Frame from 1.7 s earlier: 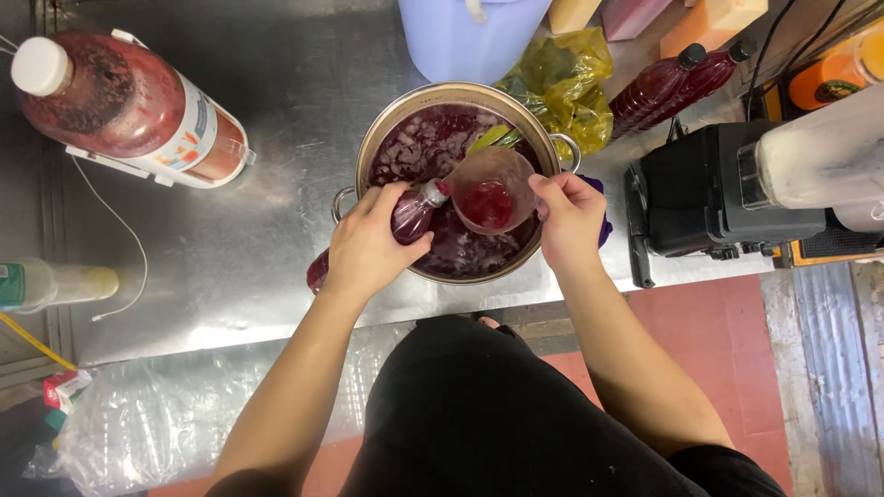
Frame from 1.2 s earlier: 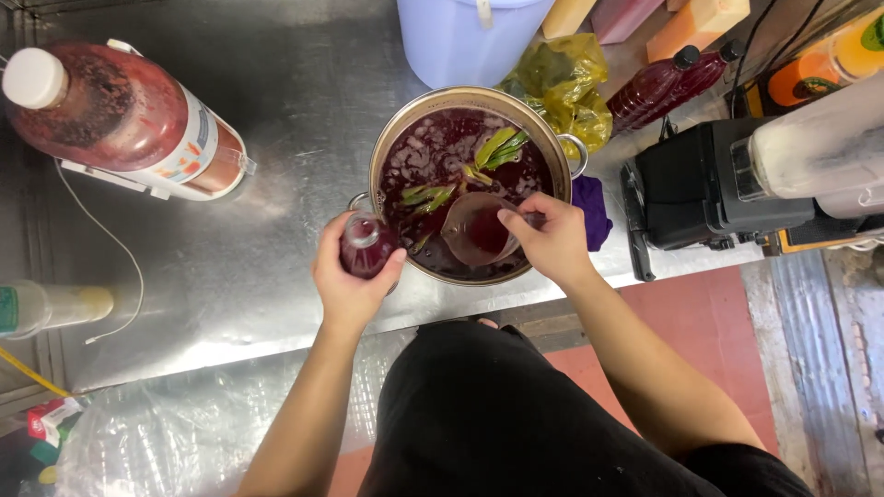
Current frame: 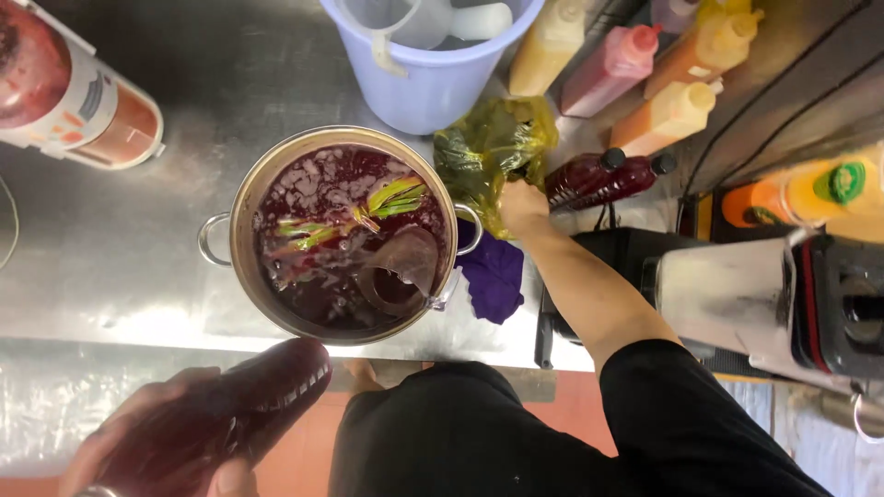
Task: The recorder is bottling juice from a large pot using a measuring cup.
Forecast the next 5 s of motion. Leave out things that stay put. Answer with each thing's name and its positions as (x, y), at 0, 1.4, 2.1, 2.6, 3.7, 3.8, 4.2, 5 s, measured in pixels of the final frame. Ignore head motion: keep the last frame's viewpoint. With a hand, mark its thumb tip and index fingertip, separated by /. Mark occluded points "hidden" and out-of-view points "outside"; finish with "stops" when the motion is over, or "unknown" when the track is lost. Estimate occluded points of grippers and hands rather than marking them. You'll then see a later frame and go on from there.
ribbed clear plastic bottle: (214, 421) (361, 350) (298, 406) (283, 344) (301, 323) (292, 354) (253, 426) (446, 423)
black bottle cap: hidden (345, 309) outside (199, 389) (304, 324) (241, 388) (253, 431) (540, 487)
left hand: (246, 438)/(180, 391) (399, 380)/(361, 295) (274, 472)/(344, 399) (279, 412)/(331, 311) (298, 384)/(329, 285) (273, 418)/(348, 354) (183, 440)/(312, 459) (462, 470)/(527, 414)
right hand: (503, 194)/(503, 197) (391, 296)/(356, 251) outside (232, 436)/(209, 352) (266, 304)/(336, 302) (207, 405)/(274, 352) (217, 446)/(289, 384) (496, 493)/(556, 428)

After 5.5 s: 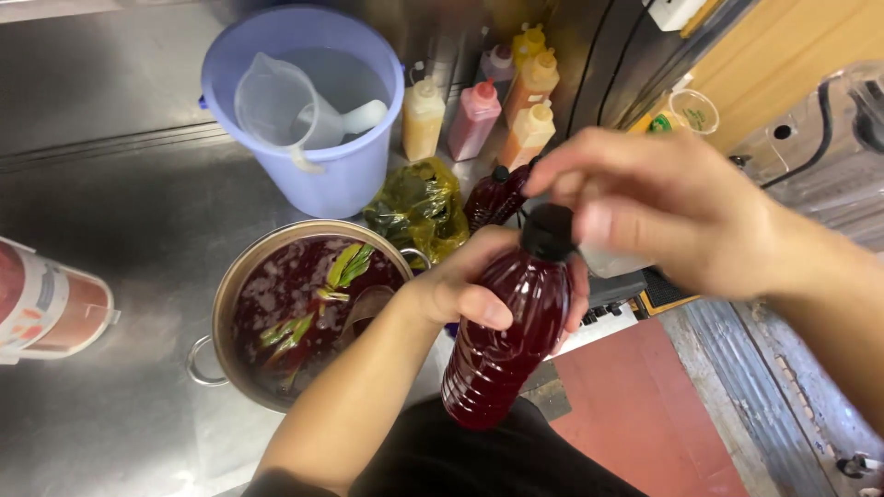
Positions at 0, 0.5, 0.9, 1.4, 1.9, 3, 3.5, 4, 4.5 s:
clear plastic measuring cup: (367, 315) (367, 315) (367, 315) (367, 315) (367, 315) (349, 292) (353, 302) (351, 305) (336, 285)
ribbed clear plastic bottle: (507, 329) (524, 205) (497, 203) stops
black bottle cap: (550, 229) (550, 183) (521, 188) hidden hidden (513, 187) stops
ribbed clear plastic bottle: hidden hidden hidden hidden hidden (165, 441) (156, 405) (175, 385) (203, 372)
left hand: (495, 322)/(576, 293) (405, 306)/(392, 277) (291, 371)/(276, 360) outside (230, 446)/(217, 449) (178, 423)/(157, 423) (213, 409)/(167, 395) (208, 375)/(175, 359) (276, 339)/(258, 312)
right hand: (575, 194)/(553, 204) (529, 183)/(550, 172) (506, 194)/(522, 180) (420, 308)/(420, 298) (432, 295)/(432, 285) (354, 312)/(354, 298) (360, 305)/(356, 289) (375, 284)/(371, 274) (368, 260)/(360, 245)

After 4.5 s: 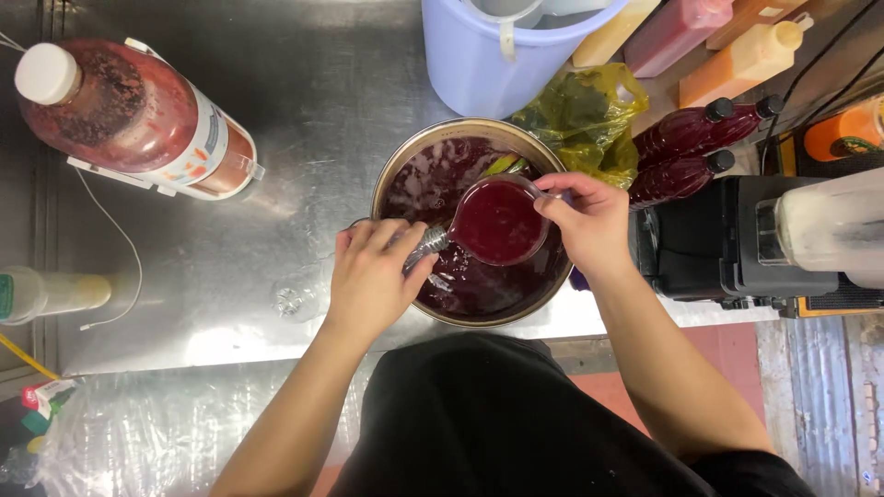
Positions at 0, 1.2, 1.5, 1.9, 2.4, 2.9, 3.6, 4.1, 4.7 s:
clear plastic measuring cup: (499, 221) (504, 205) (505, 202) (507, 202) (506, 202) (503, 202) (498, 203) (492, 203) (489, 203)
right hand: (539, 203)/(537, 185) (544, 179)/(545, 164) (544, 176)/(544, 161) (544, 177)/(544, 160) (541, 176)/(540, 156) (539, 175)/(537, 154) (530, 177)/(530, 155) (523, 178)/(524, 152) (517, 181)/(521, 154)

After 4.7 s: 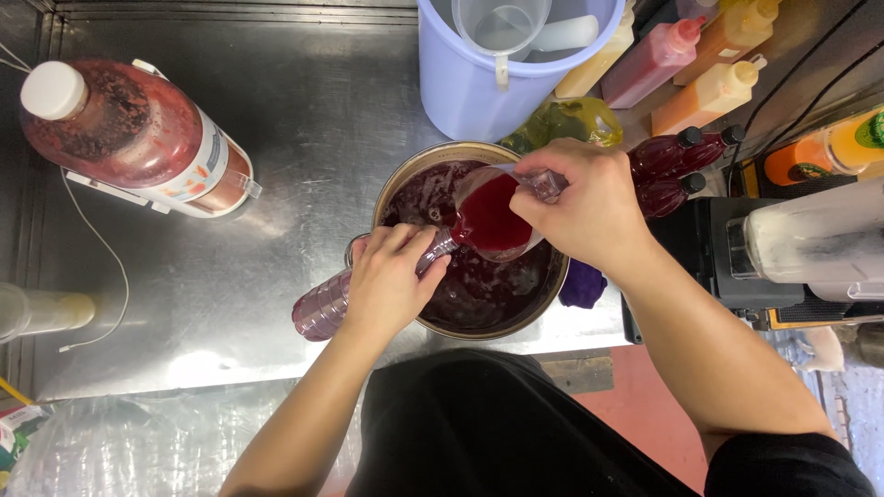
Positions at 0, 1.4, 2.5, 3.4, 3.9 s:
clear plastic measuring cup: (495, 213) (488, 213) (478, 204) (525, 242) (518, 252)
ribbed clear plastic bottle: (369, 284) (371, 285) (373, 288) (407, 266) (387, 271)
left hand: (445, 264)/(435, 232) (448, 262)/(437, 231) (451, 263)/(438, 233) (451, 240)/(444, 214) (394, 236)/(382, 204)
right hand: (521, 192)/(524, 167) (506, 195)/(510, 177) (490, 215)/(489, 197) (535, 238)/(541, 222) (523, 252)/(529, 236)

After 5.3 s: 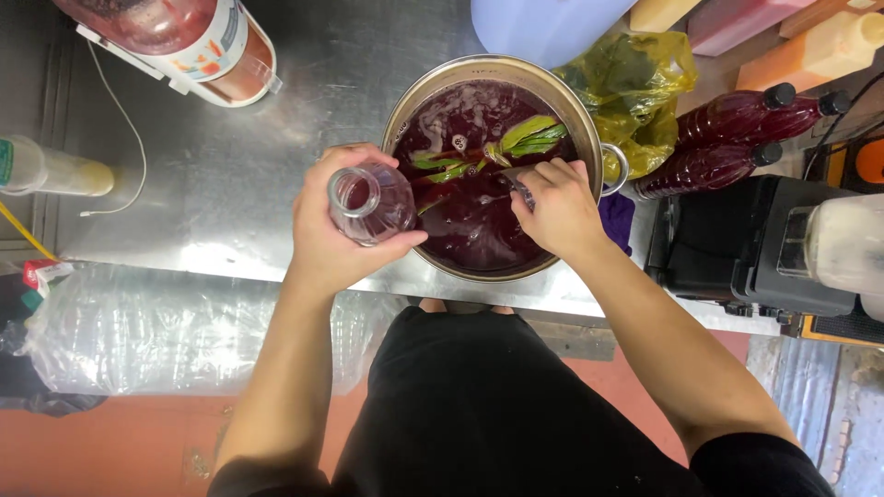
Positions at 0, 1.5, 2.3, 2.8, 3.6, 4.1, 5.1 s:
clear plastic measuring cup: (503, 197) (539, 157) (533, 145) (536, 144) stops
ribbed clear plastic bottle: (373, 206) (394, 210) (383, 209) stops
left hand: (423, 234)/(367, 156) (411, 237)/(414, 156) stops
right hand: (514, 195)/(520, 180) (592, 134)/(596, 115) (581, 111)/(582, 98) (583, 106)/(584, 93) (579, 102)/(580, 88) (578, 99)/(578, 86) (575, 99)/(579, 79)

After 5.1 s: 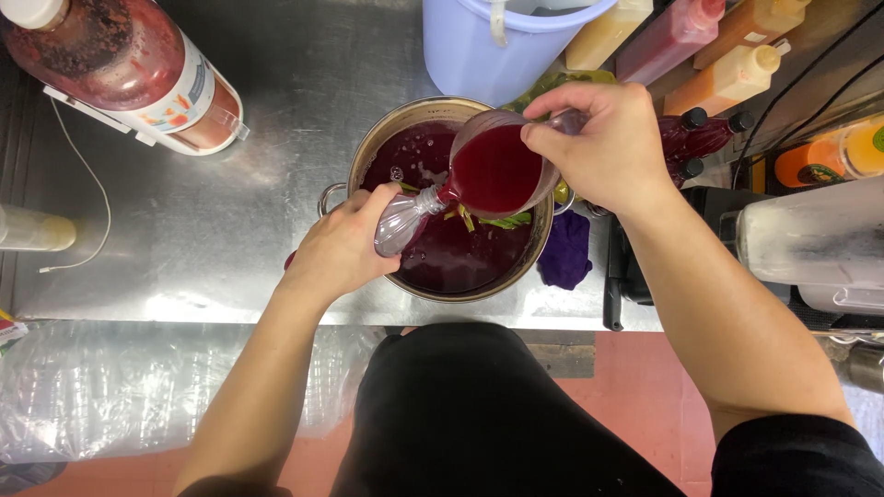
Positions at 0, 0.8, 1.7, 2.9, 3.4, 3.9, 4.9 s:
right hand: (529, 131)/(531, 115) (528, 133)/(529, 118) (525, 132)/(526, 116) (511, 134)/(518, 112) (506, 131)/(513, 109) (505, 133)/(509, 111) (537, 132)/(538, 118)

